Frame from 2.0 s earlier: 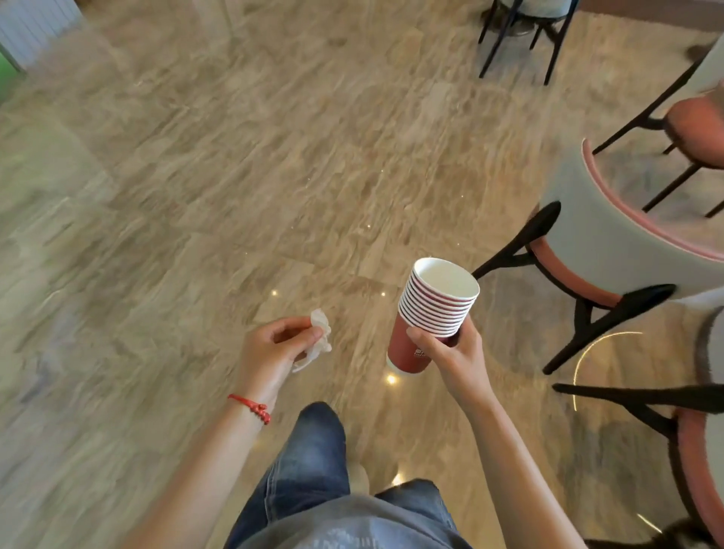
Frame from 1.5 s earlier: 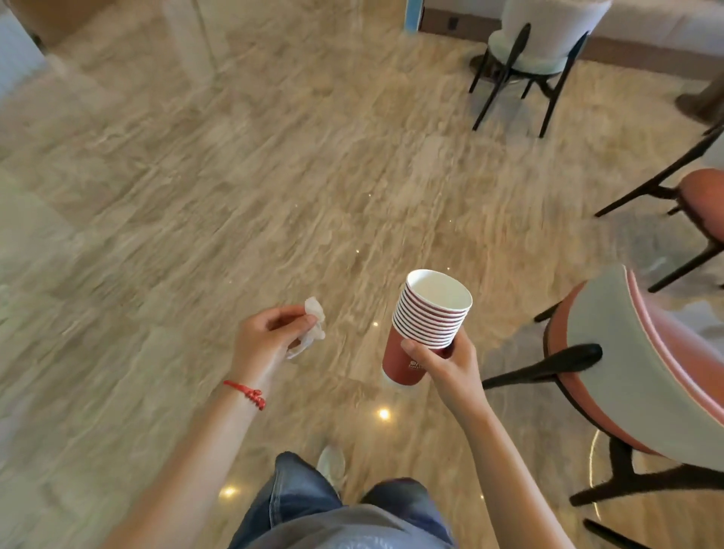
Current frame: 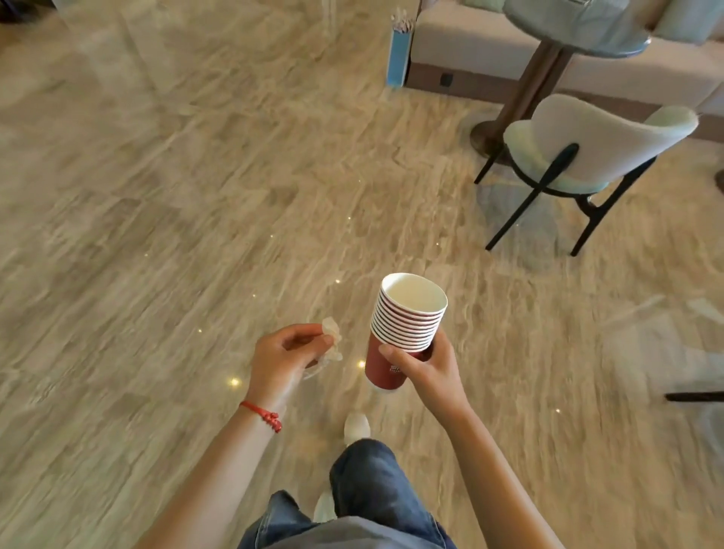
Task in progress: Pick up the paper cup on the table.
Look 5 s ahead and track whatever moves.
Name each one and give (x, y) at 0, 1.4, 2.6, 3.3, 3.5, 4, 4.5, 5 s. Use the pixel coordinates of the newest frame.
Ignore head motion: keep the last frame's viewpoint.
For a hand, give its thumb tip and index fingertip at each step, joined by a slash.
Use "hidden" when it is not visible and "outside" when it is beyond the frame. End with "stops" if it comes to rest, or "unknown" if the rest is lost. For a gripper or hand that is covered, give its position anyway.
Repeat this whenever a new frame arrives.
stack of red paper cups: (404, 332) (339, 3) outside outside outside outside outside outside
crumpled white tissue: (330, 342) (304, 0) outside outside outside outside outside outside
left hand: (332, 337)/(327, 330) outside outside outside outside outside outside outside
right hand: (382, 351)/(396, 320) (329, 1)/(338, 7) outside outside outside outside outside outside

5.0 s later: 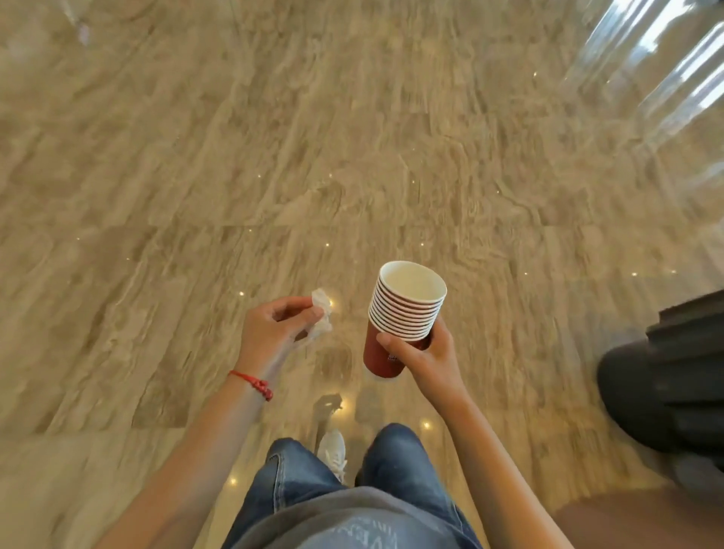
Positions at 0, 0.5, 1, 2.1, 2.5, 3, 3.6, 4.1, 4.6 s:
stack of red paper cups: (403, 320) (419, 133) (410, 25) outside outside outside outside outside outside
crumpled white tissue: (321, 314) (351, 134) (364, 29) outside outside outside outside outside outside
left hand: (322, 308)/(319, 301) (350, 131)/(347, 124) (364, 28)/(363, 21) outside outside outside outside outside outside
right hand: (380, 342)/(396, 309) (401, 140)/(413, 132) (397, 27)/(407, 27) outside outside outside outside outside outside

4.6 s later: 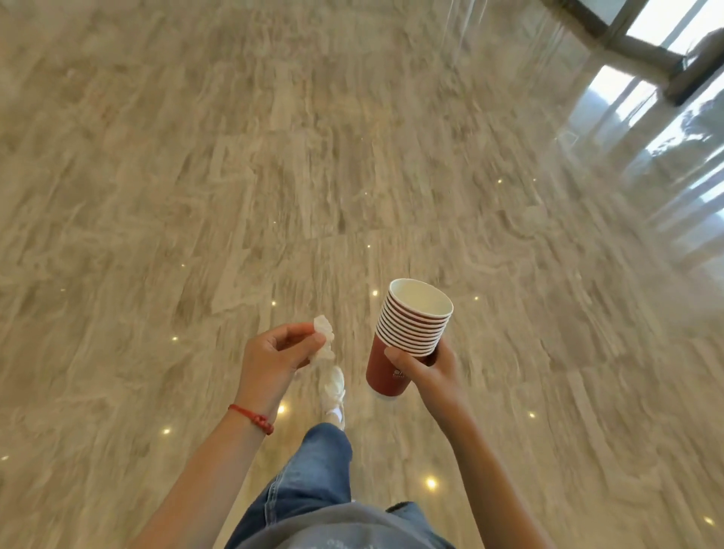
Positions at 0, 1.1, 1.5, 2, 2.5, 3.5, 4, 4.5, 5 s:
stack of red paper cups: (407, 338) outside outside outside outside outside outside outside outside
crumpled white tissue: (325, 337) outside outside outside outside outside outside outside outside
left hand: (324, 336)/(321, 326) outside outside outside outside outside outside outside outside
right hand: (385, 356)/(397, 333) outside outside outside outside outside outside outside outside

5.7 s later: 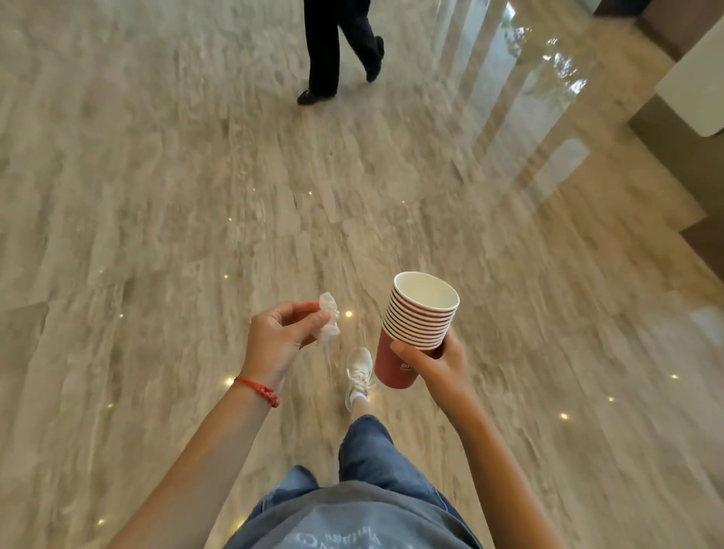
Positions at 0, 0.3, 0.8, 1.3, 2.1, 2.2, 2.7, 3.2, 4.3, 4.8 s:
stack of red paper cups: (414, 329) (424, 127) outside outside outside outside outside outside outside outside
crumpled white tissue: (329, 316) (350, 156) (353, 22) outside outside outside outside outside outside outside
left hand: (328, 314)/(324, 305) (349, 155)/(344, 149) (353, 21)/(349, 16) outside outside outside outside outside outside outside
right hand: (392, 349)/(407, 322) (402, 172)/(415, 150) (389, 38)/(399, 21) outside outside outside outside outside outside outside

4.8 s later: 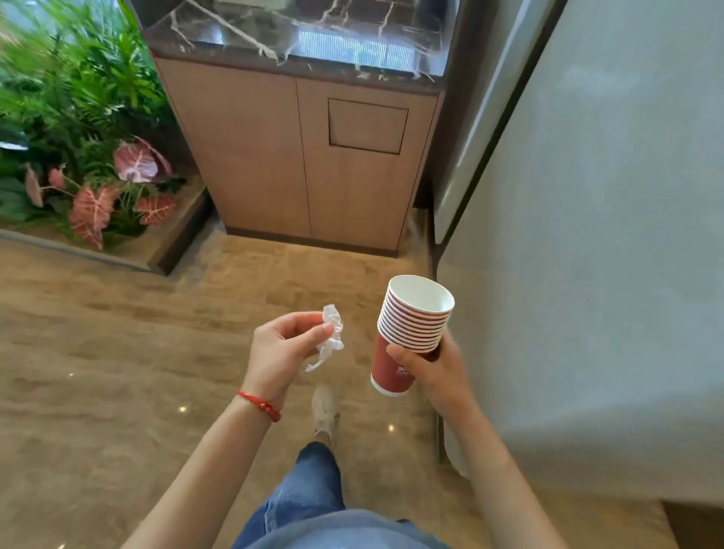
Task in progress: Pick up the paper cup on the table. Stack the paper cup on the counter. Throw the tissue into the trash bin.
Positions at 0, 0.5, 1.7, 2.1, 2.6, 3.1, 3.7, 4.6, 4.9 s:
stack of red paper cups: (409, 335) (392, 151) (416, 14) (422, 11) (432, 7) (436, 9) (436, 8) (436, 8) hidden
crumpled white tissue: (330, 333) (335, 134) (373, 9) (379, 11) (380, 2) (381, 0) (371, 16) (348, 91) (355, 108)
left hand: (334, 324)/(332, 318) (338, 129)/(337, 128) (374, 9)/(372, 2) (380, 12)/(380, 4) (381, 2)/outside (382, 1)/outside (372, 15)/(370, 9) (349, 92)/(349, 87) (356, 111)/(357, 103)
right hand: (383, 352)/(404, 322) (376, 150)/(392, 146) (398, 19)/(416, 5) (401, 11)/(428, 7) (412, 12)/(431, 6) (415, 17)/(437, 14) (404, 32)/(417, 29) (370, 116)/(382, 106) (375, 127)/(386, 120)

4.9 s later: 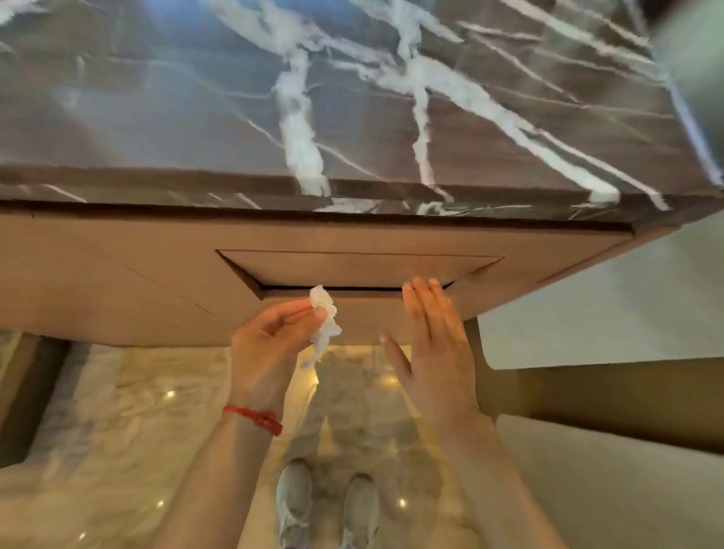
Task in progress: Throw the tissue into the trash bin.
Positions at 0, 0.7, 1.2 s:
crumpled white tissue: (324, 318) (335, 299) (355, 271)
wooden trash bin flap: (355, 269) (360, 246) (360, 244)
left hand: (325, 310)/(327, 303) (335, 287)/(336, 280) (330, 245)/(330, 250)
right hand: (387, 326)/(411, 284) (379, 300)/(403, 257) (377, 292)/(404, 249)

